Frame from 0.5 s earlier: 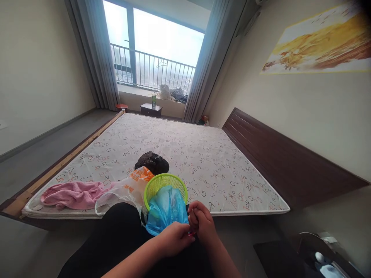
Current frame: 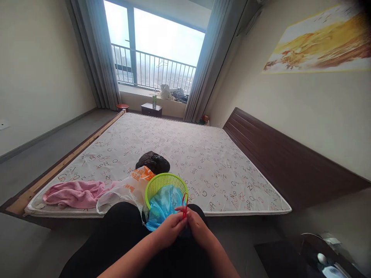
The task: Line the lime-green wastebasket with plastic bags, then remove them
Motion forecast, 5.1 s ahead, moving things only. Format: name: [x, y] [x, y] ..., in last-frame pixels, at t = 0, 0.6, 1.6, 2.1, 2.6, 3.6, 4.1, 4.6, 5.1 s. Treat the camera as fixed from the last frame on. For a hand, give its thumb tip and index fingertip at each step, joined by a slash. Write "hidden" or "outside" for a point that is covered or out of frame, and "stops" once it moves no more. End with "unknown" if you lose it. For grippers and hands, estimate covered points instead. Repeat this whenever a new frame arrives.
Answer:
right hand: [187, 211]/[175, 210] [186, 210]/[186, 212] [178, 224]/[176, 229] [181, 216]/[178, 218] [175, 221]/[174, 212] [183, 212]/[179, 209] [183, 216]/[176, 211] [182, 215]/[178, 213] [180, 214]/[176, 212]

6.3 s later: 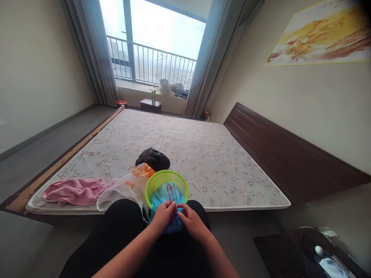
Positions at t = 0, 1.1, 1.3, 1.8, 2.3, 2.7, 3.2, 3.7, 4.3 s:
right hand: [178, 213]/[175, 209] [178, 212]/[174, 211] [178, 212]/[176, 214] [178, 213]/[181, 216] [181, 209]/[183, 212] [183, 206]/[185, 209] [189, 201]/[190, 205] [196, 196]/[197, 201] [200, 195]/[200, 199]

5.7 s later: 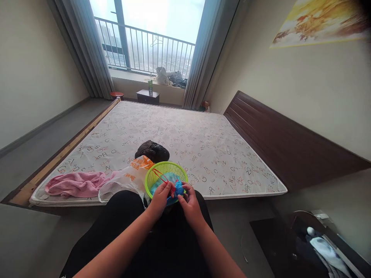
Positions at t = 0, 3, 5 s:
blue plastic bag with red drawstring: [168, 188] [159, 200] [94, 162]
right hand: [180, 195]/[181, 190] [181, 196]/[188, 178] [187, 197]/[187, 196]

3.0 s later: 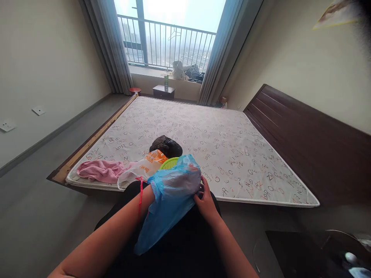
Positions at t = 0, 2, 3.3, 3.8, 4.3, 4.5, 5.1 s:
blue plastic bag with red drawstring: [171, 193] [115, 152] [118, 149] [123, 161] [127, 159] [132, 160] [126, 163]
right hand: [193, 193]/[202, 176] [199, 194]/[199, 193] [141, 174]/[135, 171] unknown

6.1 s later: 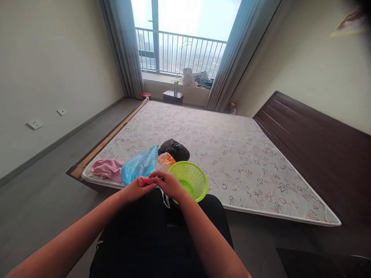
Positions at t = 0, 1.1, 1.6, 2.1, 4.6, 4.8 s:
pink towel: [107, 169] [107, 169] [107, 169] [107, 169] [94, 104] [129, 100]
left hand: [158, 184]/[151, 190] [153, 180]/[147, 189] [147, 188]/[151, 190] [148, 192]/[155, 193] [78, 108]/[78, 112] [110, 98]/[109, 100]
right hand: [155, 179]/[149, 178] [154, 185]/[146, 176] [150, 183]/[147, 188] [149, 179]/[148, 182] [208, 223]/[204, 222] [210, 223]/[205, 223]

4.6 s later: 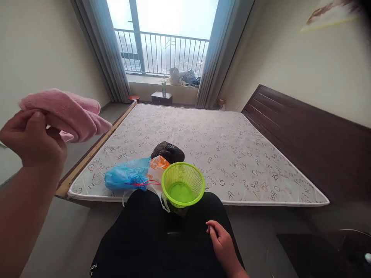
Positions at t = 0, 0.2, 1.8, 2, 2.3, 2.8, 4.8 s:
lime-green wastebasket: [183, 185] [183, 185] [185, 201] stops
pink towel: [67, 114] [105, 107] [178, 199] [179, 203] [179, 202] [178, 201] hidden
left hand: [46, 121]/[47, 125] [82, 107]/[81, 109] [169, 197]/[169, 187] [169, 197]/[169, 186] [169, 196]/[169, 187] [168, 194]/[169, 187] [167, 193]/[169, 186]
right hand: [209, 226]/[205, 225] [212, 226]/[207, 226] [179, 190]/[178, 189] [180, 201]/[175, 191] [181, 190]/[179, 188] [179, 200]/[178, 192] unknown

